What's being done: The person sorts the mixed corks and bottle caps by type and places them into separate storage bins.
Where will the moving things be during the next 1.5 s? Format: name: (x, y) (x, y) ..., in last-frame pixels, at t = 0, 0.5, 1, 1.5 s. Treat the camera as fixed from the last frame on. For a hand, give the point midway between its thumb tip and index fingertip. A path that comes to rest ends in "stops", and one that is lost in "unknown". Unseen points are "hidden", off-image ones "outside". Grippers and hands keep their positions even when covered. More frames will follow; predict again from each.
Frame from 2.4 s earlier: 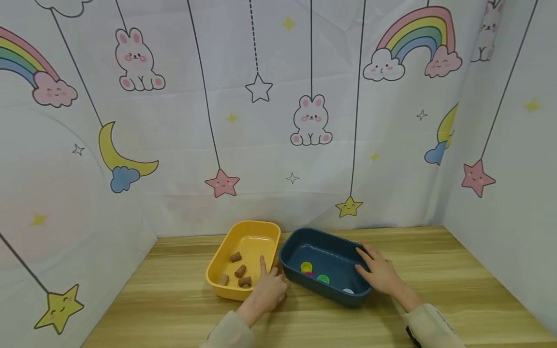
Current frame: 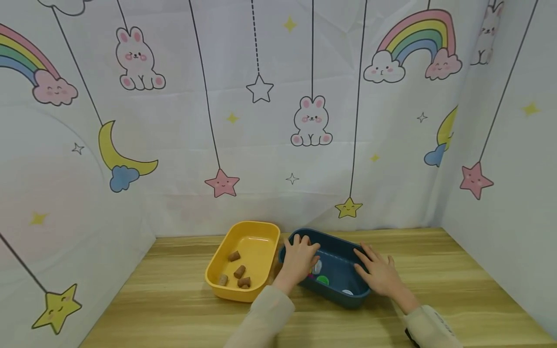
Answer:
large white bottle cap: (317, 265) (349, 273) stops
left hand: (314, 250) (308, 252) (291, 254) (277, 259)

